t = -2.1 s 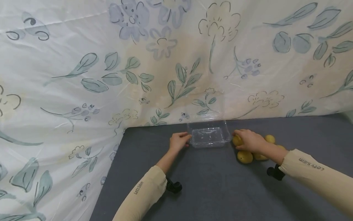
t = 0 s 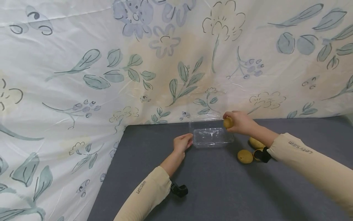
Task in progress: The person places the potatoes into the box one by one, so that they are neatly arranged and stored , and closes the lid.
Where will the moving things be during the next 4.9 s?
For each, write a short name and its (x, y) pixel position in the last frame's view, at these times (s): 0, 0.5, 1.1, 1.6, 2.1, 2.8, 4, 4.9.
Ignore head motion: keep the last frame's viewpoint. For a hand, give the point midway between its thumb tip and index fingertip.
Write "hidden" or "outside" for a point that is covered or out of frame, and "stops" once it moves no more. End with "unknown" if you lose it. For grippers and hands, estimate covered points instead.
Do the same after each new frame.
round yellow potato: (228, 123) (215, 125) (205, 129) (200, 129) stops
right hand: (227, 125) (214, 128) (204, 131) (199, 131) (197, 130) (199, 128) (226, 140) (252, 142)

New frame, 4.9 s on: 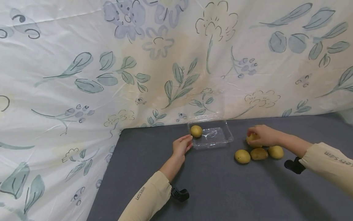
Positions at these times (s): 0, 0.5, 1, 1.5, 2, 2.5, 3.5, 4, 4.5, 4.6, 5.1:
large oval yellow potato: (254, 141) (253, 140) (253, 139) (252, 139) (249, 136) (246, 132) (223, 126) (212, 128) (207, 129) stops
right hand: (249, 141) (249, 140) (251, 140) (250, 142) (248, 139) (246, 135) (223, 128) (211, 130) (207, 132) stops

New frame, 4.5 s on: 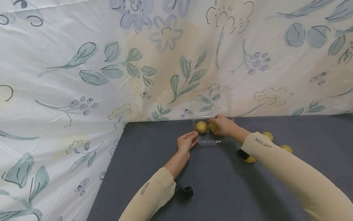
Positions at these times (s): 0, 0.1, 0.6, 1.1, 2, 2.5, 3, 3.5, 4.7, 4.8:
right hand: (213, 129) (212, 129) (212, 128) (213, 126) (230, 147) (237, 148) (251, 146) (261, 145) (265, 137) (265, 138)

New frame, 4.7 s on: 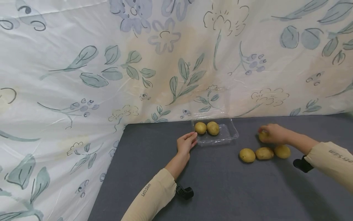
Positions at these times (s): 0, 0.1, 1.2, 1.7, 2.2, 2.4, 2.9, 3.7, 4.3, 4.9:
small yellow potato: (264, 137) (264, 137) (263, 137) (264, 131) (260, 130) (259, 130) (243, 125) (225, 125) (222, 125) (222, 126)
right hand: (263, 137) (263, 137) (262, 138) (262, 133) (259, 133) (257, 132) (242, 126) (224, 127) (222, 128) (221, 125)

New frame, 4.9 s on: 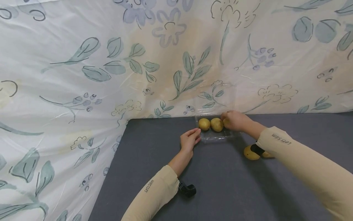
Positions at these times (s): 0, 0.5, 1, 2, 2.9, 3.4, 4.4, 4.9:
yellow potato with a dark spot: (252, 153) (252, 153) (252, 153) (252, 153) (251, 152) (251, 152) (244, 144) (228, 136)
right hand: (225, 123) (227, 124) (242, 133) (247, 149) (249, 156) (249, 155) (243, 147) (227, 140)

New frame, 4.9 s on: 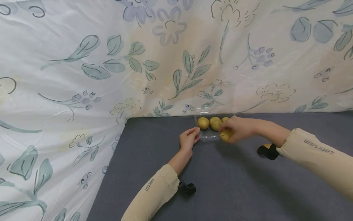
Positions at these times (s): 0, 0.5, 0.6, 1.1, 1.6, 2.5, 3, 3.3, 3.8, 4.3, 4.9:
yellow potato with a dark spot: (227, 135) (215, 129) (213, 129) (207, 130) (205, 131) stops
right hand: (226, 138) (213, 131) (212, 130) (207, 130) (205, 131) (206, 126) (211, 126) (219, 133) (229, 140) (245, 144) (255, 145)

